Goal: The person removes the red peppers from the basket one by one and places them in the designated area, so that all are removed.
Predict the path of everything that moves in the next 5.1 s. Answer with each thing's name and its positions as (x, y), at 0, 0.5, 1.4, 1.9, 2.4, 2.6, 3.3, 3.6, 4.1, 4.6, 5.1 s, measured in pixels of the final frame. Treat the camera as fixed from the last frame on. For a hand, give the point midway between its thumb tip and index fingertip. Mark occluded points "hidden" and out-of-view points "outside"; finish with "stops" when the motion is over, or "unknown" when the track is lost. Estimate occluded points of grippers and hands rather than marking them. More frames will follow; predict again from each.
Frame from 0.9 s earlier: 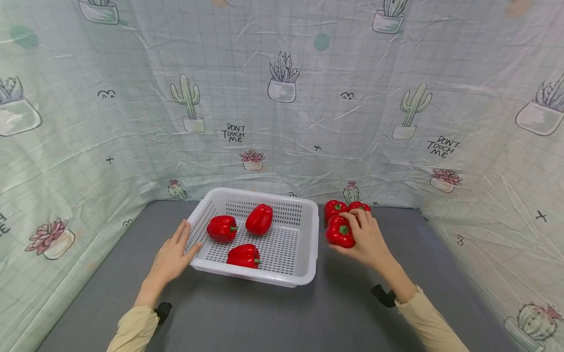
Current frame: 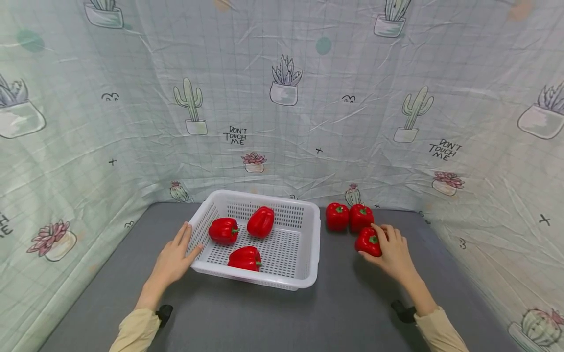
red bell pepper: (369, 242) (381, 240) (389, 228) (387, 219) stops
right hand: (366, 240) (378, 241) (388, 227) (386, 219) (382, 218) (381, 217) (379, 218) (380, 218) (383, 219) (381, 228) (368, 229)

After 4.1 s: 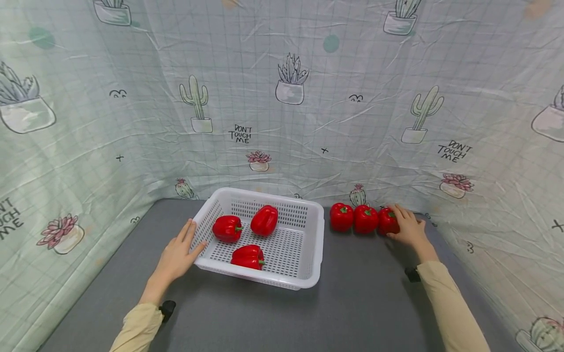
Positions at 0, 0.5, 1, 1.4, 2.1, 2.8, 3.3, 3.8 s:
right hand: (388, 221) (386, 230) (373, 231) (357, 229) (323, 222) (273, 207) (254, 204) (254, 208)

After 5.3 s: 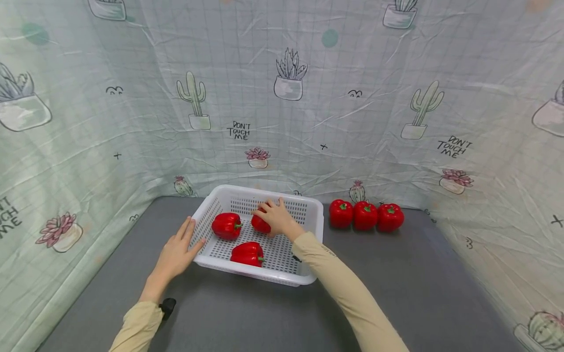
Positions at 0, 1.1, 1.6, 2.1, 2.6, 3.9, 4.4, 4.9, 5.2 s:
red bell pepper: (263, 219) (265, 222) (266, 220) (262, 217) (259, 212) (273, 218) (286, 220) (303, 222) (313, 226)
right hand: (258, 225) (261, 224) (261, 222) (257, 221) (253, 218) (269, 227) (283, 227) (296, 228) (305, 231)

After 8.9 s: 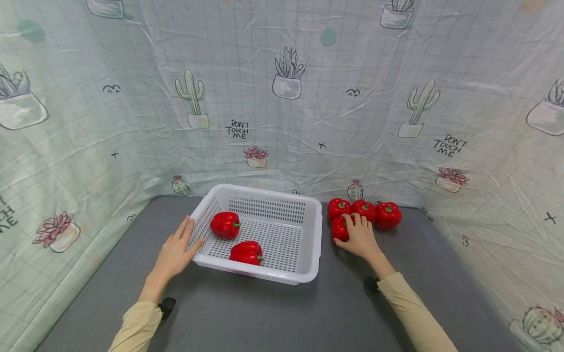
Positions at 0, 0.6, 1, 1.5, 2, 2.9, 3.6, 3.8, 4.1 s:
right hand: (338, 229) (338, 229) (334, 229) (335, 229) (333, 227) (311, 209) (266, 195) (255, 197) (247, 203)

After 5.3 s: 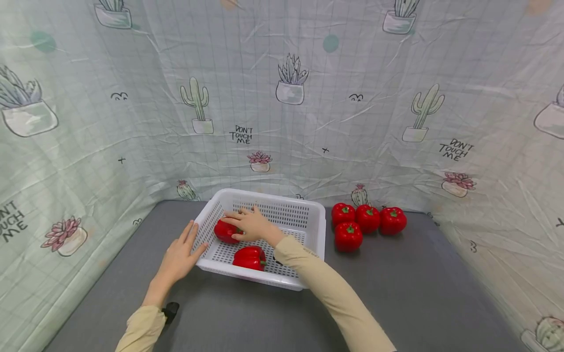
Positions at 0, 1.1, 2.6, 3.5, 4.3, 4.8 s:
red bell pepper: (228, 231) (232, 232) (242, 231) (250, 225) (269, 226) (288, 233)
right hand: (224, 229) (229, 234) (241, 231) (248, 226) (265, 232) (285, 236)

